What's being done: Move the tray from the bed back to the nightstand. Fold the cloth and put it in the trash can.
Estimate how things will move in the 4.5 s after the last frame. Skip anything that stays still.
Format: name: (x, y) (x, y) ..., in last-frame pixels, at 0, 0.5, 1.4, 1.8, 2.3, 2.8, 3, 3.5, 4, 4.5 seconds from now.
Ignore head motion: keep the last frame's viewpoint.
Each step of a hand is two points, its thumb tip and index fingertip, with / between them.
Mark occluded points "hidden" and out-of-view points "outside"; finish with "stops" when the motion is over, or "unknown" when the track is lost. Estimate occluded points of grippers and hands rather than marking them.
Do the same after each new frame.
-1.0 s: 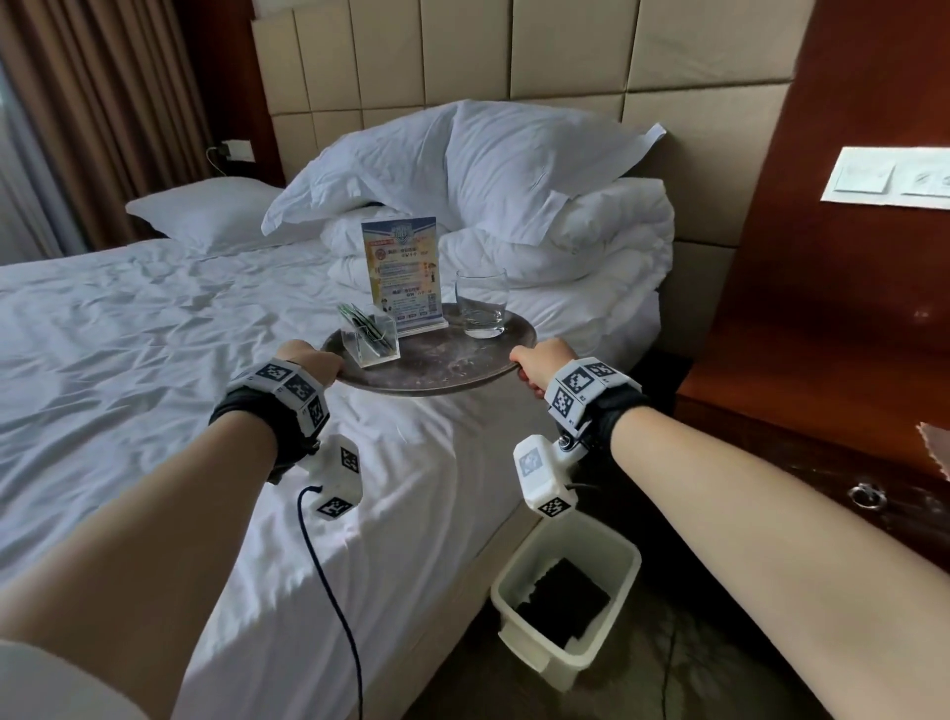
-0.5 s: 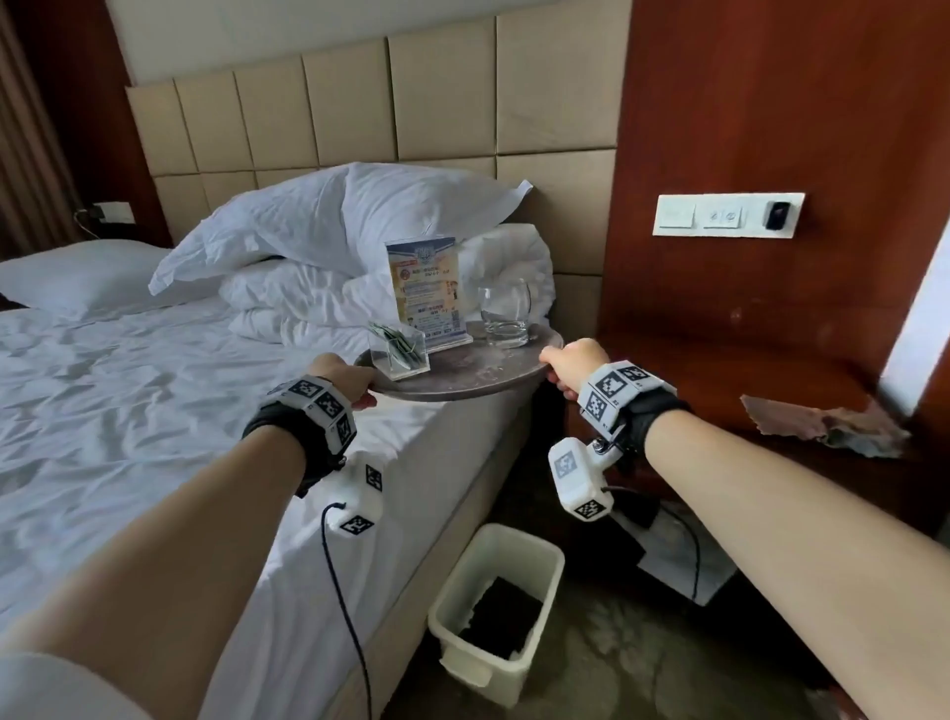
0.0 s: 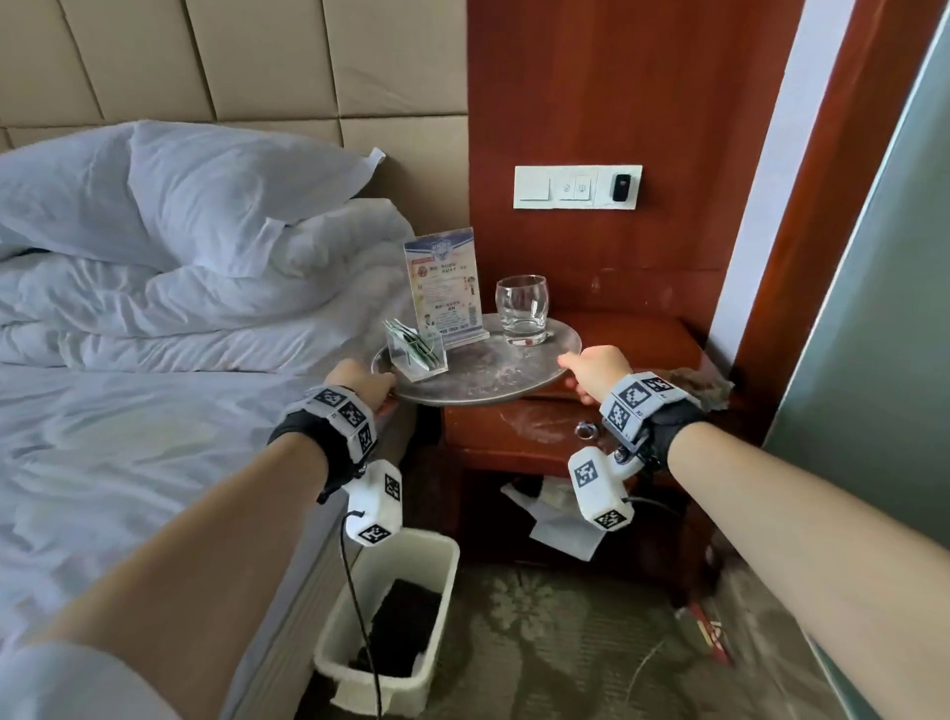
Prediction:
round metal tray: (477, 362) (524, 348) (514, 328) stops
pinkish-brown cloth: (698, 386) (698, 386) (698, 386) (698, 386) (698, 386) (655, 387) (664, 386) (663, 382) (651, 397) (631, 433)
left hand: (391, 384)/(391, 404) (457, 357)/(448, 366) (459, 329)/(459, 335) (454, 331)/(454, 331) (498, 317)/(497, 318) (614, 374)/(615, 361) (614, 380)/(620, 371) (599, 402)/(607, 393) (613, 374)/(622, 379) (600, 336)/(609, 336)
right hand: (559, 358)/(565, 376) (584, 356)/(588, 368) (560, 339)/(563, 349) (558, 331)/(557, 333) (603, 331)/(605, 339) (630, 378)/(635, 377) (623, 409)/(627, 387) (642, 403)/(632, 394) (674, 386)/(670, 388) (666, 352)/(662, 352)

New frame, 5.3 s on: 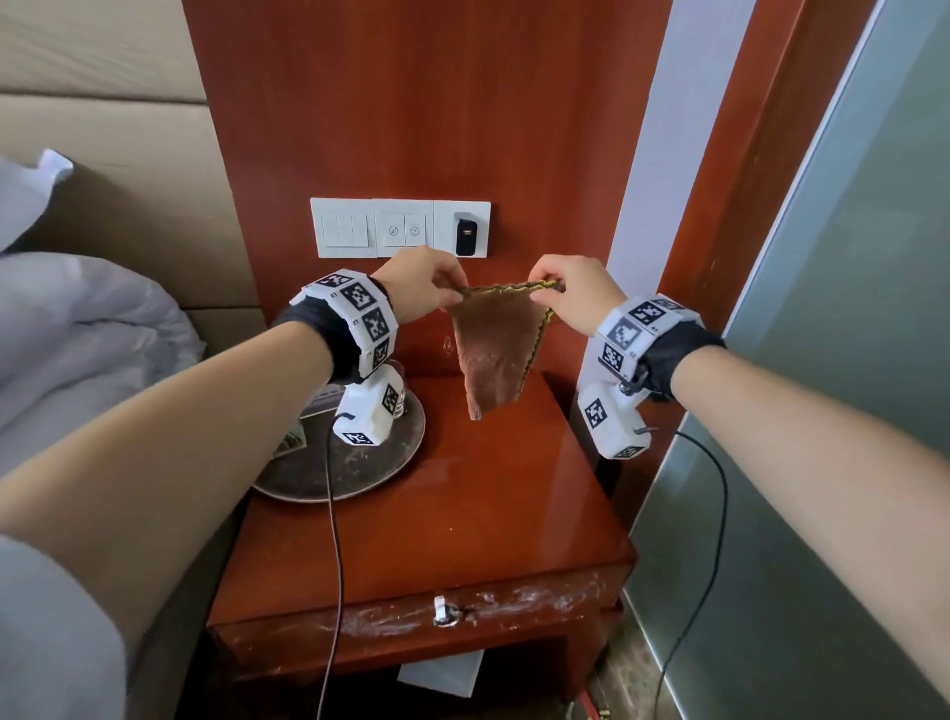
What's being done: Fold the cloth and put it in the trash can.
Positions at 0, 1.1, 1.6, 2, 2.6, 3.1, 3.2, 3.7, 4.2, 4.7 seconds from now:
pinkish-brown cloth: (497, 344) (468, 641) (472, 587) (469, 512) (463, 526) (477, 616) (479, 624) (469, 665) outside outside
left hand: (459, 296)/(465, 292) (412, 634)/(423, 618) (421, 532)/(432, 526) (428, 463)/(436, 459) (447, 521)/(428, 514) (439, 611)/(436, 605) (441, 621)/(441, 617) (439, 604)/(435, 629) (269, 690)/outside outside
right hand: (533, 289)/(528, 290) (501, 622)/(494, 609) (501, 539)/(498, 526) (492, 467)/(491, 463) (471, 524)/(468, 495) (502, 564)/(516, 566) (499, 573)/(520, 585) (490, 602)/(489, 597) (345, 685)/(344, 690) outside

